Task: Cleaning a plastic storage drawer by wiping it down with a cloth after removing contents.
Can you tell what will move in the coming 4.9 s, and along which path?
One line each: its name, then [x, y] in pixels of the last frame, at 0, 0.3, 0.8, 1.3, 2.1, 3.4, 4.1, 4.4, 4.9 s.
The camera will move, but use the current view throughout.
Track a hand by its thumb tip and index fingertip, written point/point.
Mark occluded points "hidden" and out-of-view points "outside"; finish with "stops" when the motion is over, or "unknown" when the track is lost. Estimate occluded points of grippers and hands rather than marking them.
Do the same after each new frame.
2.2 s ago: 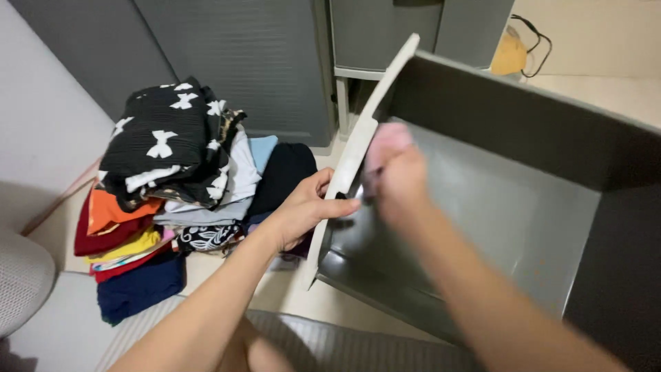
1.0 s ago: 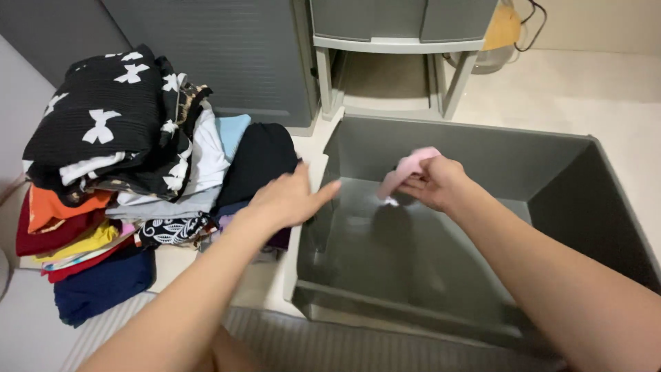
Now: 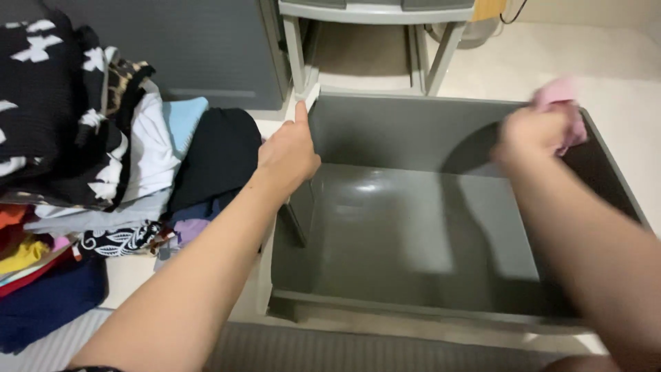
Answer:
pink cloth: [563, 112] [426, 108] [385, 170] [457, 174] [481, 214] [349, 191] [307, 256] [402, 195] [394, 254]
left hand: [311, 159]/[297, 99] [315, 160]/[294, 99] [309, 155]/[284, 99] [299, 153]/[288, 98] [302, 149]/[286, 94] [301, 147]/[290, 94] [303, 149]/[291, 96] [302, 148]/[293, 94] [302, 154]/[296, 99]
right hand: [549, 102]/[543, 97] [401, 115]/[408, 105] [387, 187]/[377, 174] [438, 192]/[441, 188] [467, 256]/[447, 249] [357, 227]/[340, 213] [324, 297]/[313, 287] [391, 234]/[397, 219] [402, 284]/[380, 262]

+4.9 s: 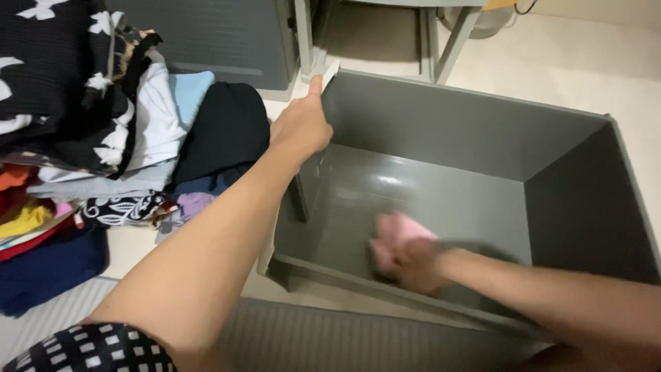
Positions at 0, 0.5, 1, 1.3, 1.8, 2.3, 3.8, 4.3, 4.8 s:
gray plastic drawer: [444, 202] [449, 206] [433, 207] [432, 183] [483, 213] [446, 193] [483, 178] [470, 176] [478, 178]
pink cloth: [399, 240] [467, 175] [473, 283] [440, 234] [471, 274] [565, 246] hidden [346, 76] [349, 83]
left hand: [317, 133]/[314, 76] [319, 128]/[315, 69] [308, 128]/[308, 82] [318, 150]/[297, 122] [307, 173]/[235, 146] [372, 191]/[361, 204] [345, 90]/[350, 93] [338, 81]/[347, 89] [345, 93]/[344, 92]
right hand: [405, 269]/[384, 247] [442, 204]/[459, 196] [479, 289]/[486, 293] [424, 228]/[416, 250] [477, 329]/[482, 289] [590, 269]/[579, 261] [354, 64]/[333, 86] [362, 35]/[329, 59] [356, 122]/[334, 151]

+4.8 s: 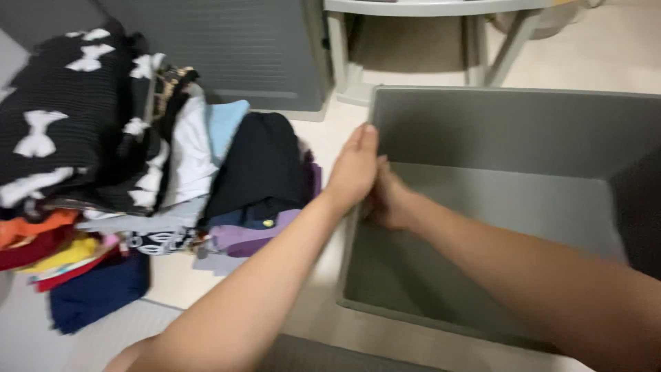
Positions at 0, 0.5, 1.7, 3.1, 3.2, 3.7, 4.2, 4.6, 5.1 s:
gray plastic drawer: [516, 215] [515, 208] [527, 216] [484, 209] [488, 216] [516, 208] [513, 236] [530, 225] [540, 249]
pink cloth: [372, 117] [376, 125] [359, 250] hidden hidden [392, 72] [596, 129] [414, 103] [368, 136]
left hand: [367, 128]/[367, 124] [357, 126]/[365, 129] [352, 131]/[353, 136] [347, 130]/[365, 143] [346, 129]/[363, 140] [358, 161]/[359, 141] [350, 171]/[357, 150] [369, 153]/[357, 138] [343, 120]/[331, 105]
right hand: [379, 153]/[357, 182] [381, 116]/[336, 135] [363, 202]/[350, 213] [361, 130]/[335, 153] [363, 121]/[334, 145] [395, 114]/[380, 69] [617, 155]/[619, 104] [421, 119]/[423, 83] [351, 185]/[342, 155]

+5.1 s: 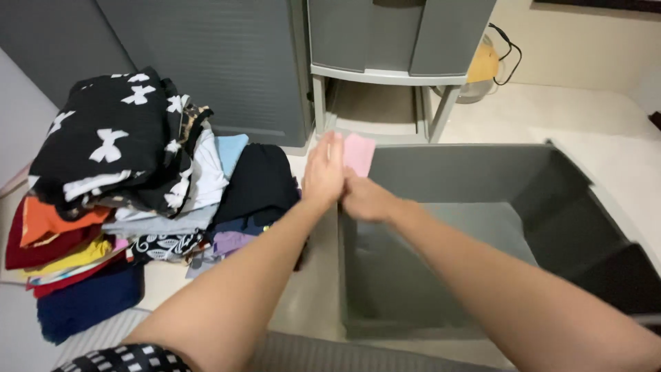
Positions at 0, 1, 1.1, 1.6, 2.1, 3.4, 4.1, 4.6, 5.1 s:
gray plastic drawer: [485, 236] [466, 244] [470, 240] [470, 239] [473, 242] [470, 229] [463, 226] [458, 224] [470, 232]
pink cloth: [357, 155] [340, 285] [341, 290] [555, 305] [347, 289] [370, 155] [360, 159] [363, 216] [350, 211]
left hand: [340, 139]/[330, 130] [348, 203]/[320, 182] [349, 215]/[322, 184] [350, 213]/[332, 182] [342, 209]/[328, 184] [346, 164]/[348, 159] [347, 162]/[348, 160] [345, 166]/[344, 159] [346, 174]/[344, 161]
right hand: [344, 193]/[337, 170] [336, 305]/[349, 281] [351, 315]/[350, 293] [580, 347]/[579, 297] [359, 310]/[353, 291] [358, 162]/[343, 174] [372, 131]/[334, 146] [351, 208]/[341, 227] [378, 153]/[343, 187]

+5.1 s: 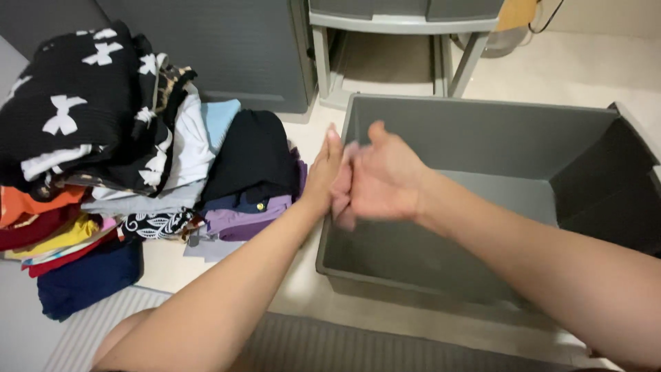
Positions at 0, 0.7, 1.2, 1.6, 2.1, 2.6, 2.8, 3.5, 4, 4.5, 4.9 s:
gray plastic drawer: [485, 207] [477, 198] [476, 198] [461, 191] [476, 194] [476, 204] [461, 196] [467, 203] stops
pink cloth: [344, 186] [338, 240] [354, 118] [364, 168] [356, 254] [374, 209] [376, 174] [508, 193] [370, 209] [472, 186] [525, 189]
left hand: [341, 142]/[340, 127] [340, 138]/[330, 118] [334, 137]/[334, 122] [336, 131]/[335, 115] [341, 141]/[333, 120] [355, 134]/[344, 106] [348, 136]/[337, 111] [343, 135]/[334, 111] [343, 138]/[332, 112] [351, 136]/[339, 108] [351, 136]/[338, 108]
right hand: [377, 116]/[334, 158] [340, 192]/[313, 235] [353, 94]/[309, 128] [341, 169]/[328, 193] [335, 232]/[340, 256] [354, 255]/[345, 223] [355, 194]/[352, 177] [497, 205]/[492, 178] [352, 226]/[344, 204] [460, 205]/[457, 172] [501, 209]/[508, 209]

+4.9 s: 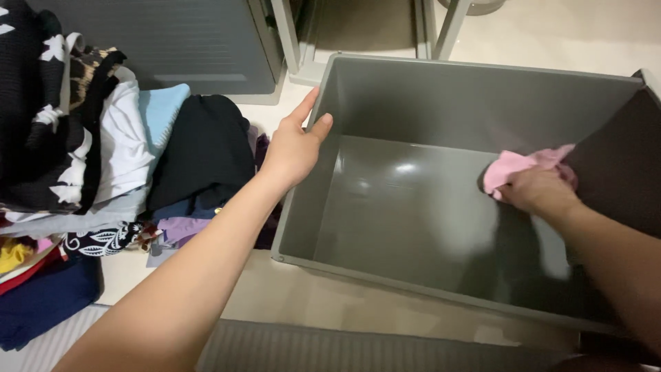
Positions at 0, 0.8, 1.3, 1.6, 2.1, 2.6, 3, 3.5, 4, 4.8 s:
gray plastic drawer: [470, 191] [462, 185] [453, 184] [466, 191] [474, 207] [466, 197] [467, 195] [472, 193] [469, 189] [468, 190]
pink cloth: [525, 168] [366, 161] [344, 219] [387, 173] [486, 226] [389, 170] [350, 212] [350, 105] [321, 190] [319, 196]
left hand: [332, 120]/[317, 87] [331, 120]/[317, 87] [335, 114]/[318, 81] [341, 116]/[325, 80] [343, 122]/[327, 89] [343, 125]/[326, 87] [347, 121]/[331, 86] [321, 94]/[333, 98] [316, 96]/[331, 96] [309, 92]/[327, 93]
right hand: [499, 191]/[506, 190] [365, 186]/[359, 140] [348, 258]/[334, 226] [360, 218]/[345, 168] [496, 266]/[486, 211] [378, 208]/[386, 154] [341, 239]/[347, 195] [329, 97]/[302, 121] [323, 138]/[298, 185] [321, 107]/[276, 153]

